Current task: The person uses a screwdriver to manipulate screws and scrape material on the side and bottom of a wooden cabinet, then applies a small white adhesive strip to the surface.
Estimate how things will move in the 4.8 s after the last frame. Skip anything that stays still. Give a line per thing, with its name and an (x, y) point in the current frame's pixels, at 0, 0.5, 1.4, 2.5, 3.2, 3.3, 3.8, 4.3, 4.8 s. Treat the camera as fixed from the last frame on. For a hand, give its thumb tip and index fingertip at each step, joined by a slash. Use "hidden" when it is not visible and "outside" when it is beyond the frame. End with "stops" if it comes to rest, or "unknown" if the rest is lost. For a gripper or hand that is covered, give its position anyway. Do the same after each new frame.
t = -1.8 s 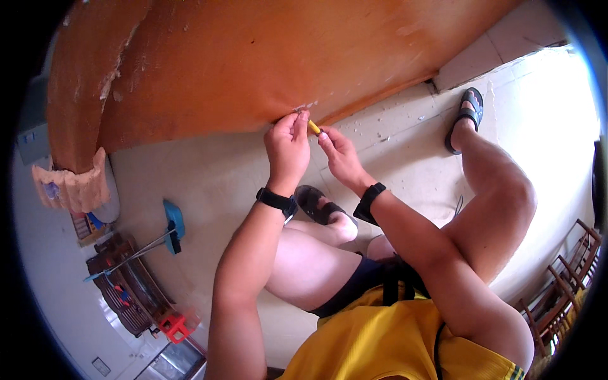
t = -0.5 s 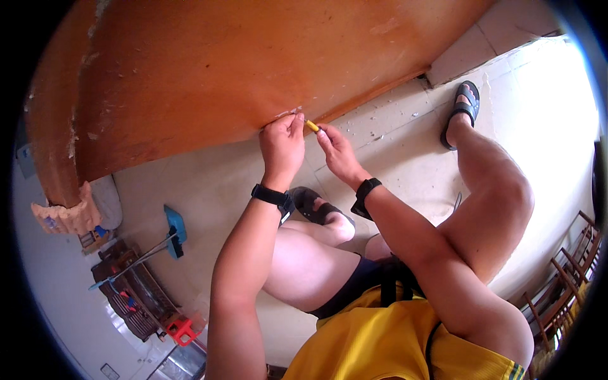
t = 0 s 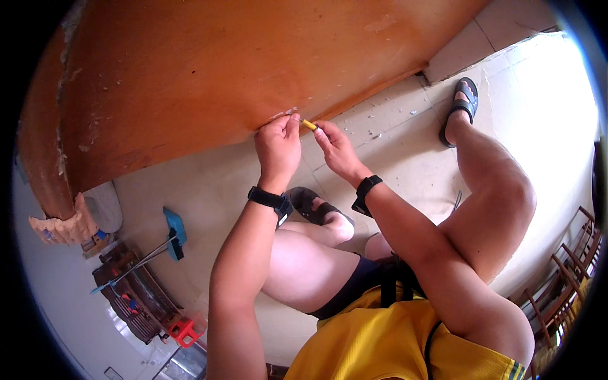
yellow screwdriver with clear handle: (313, 127) (319, 127) (319, 123) (313, 129) (297, 141) (301, 139) (307, 142) (311, 142) (312, 140)
left hand: (296, 114)/(296, 125) (299, 115)/(298, 120) (296, 114)/(296, 115) (296, 118)/(297, 119) (290, 121)/(294, 121) (289, 120)/(292, 120) (295, 118)/(305, 118) stops
right hand: (315, 132)/(312, 129) (320, 130)/(318, 127) (320, 127)/(319, 122) (316, 134)/(313, 132) (301, 144)/(289, 157) (306, 142)/(293, 155) (308, 149)/(307, 159) (314, 149)/(313, 158) (315, 147)/(319, 157)

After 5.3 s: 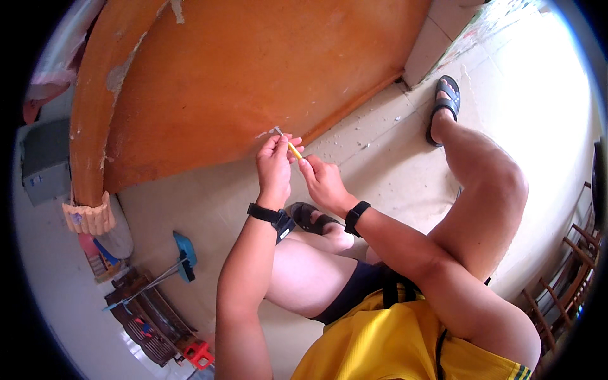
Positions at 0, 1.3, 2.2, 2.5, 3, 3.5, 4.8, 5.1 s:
yellow screwdriver with clear handle: (298, 156) (341, 137) (390, 86) (381, 73) (397, 68) (385, 82) (392, 81) (391, 81)
left hand: (282, 137)/(291, 138) (280, 120)/(285, 121) (278, 118)/(282, 118) (286, 120)/(283, 118) (283, 120)/(282, 119) (261, 124)/(268, 121) (269, 125)/(278, 122) (269, 125)/(275, 121)
right hand: (301, 161)/(307, 170) (346, 143)/(356, 151) (395, 94)/(403, 102) (387, 87)/(397, 93) (402, 84)/(414, 88) (389, 103)/(407, 107) (392, 103)/(412, 104) (394, 104)/(412, 105)

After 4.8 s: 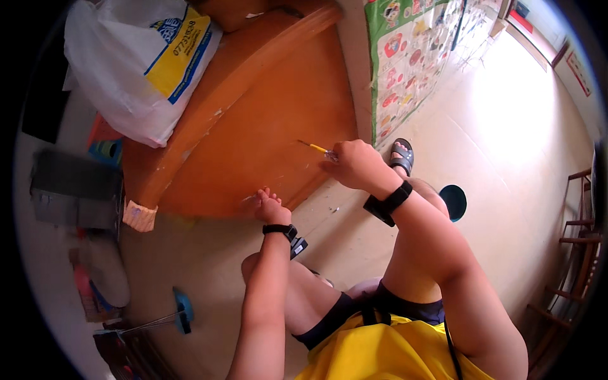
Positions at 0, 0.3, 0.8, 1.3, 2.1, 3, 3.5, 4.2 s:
yellow screwdriver with clear handle: (324, 151) (324, 152) (325, 152) (327, 155) (328, 154) (336, 164) (250, 243) (253, 244)
left hand: (258, 191)/(264, 189) (258, 192)/(263, 189) (258, 194)/(263, 192) (264, 187)/(263, 193) (266, 184)/(274, 191) (200, 233)/(204, 230) (130, 354)/(120, 342) (190, 294)/(199, 269)
right hand: (323, 165)/(342, 164) (326, 166)/(342, 164) (327, 164)/(343, 164) (328, 168)/(342, 165) (330, 166)/(345, 162) (338, 176)/(350, 169) (261, 254)/(261, 242) (255, 243)/(244, 247)

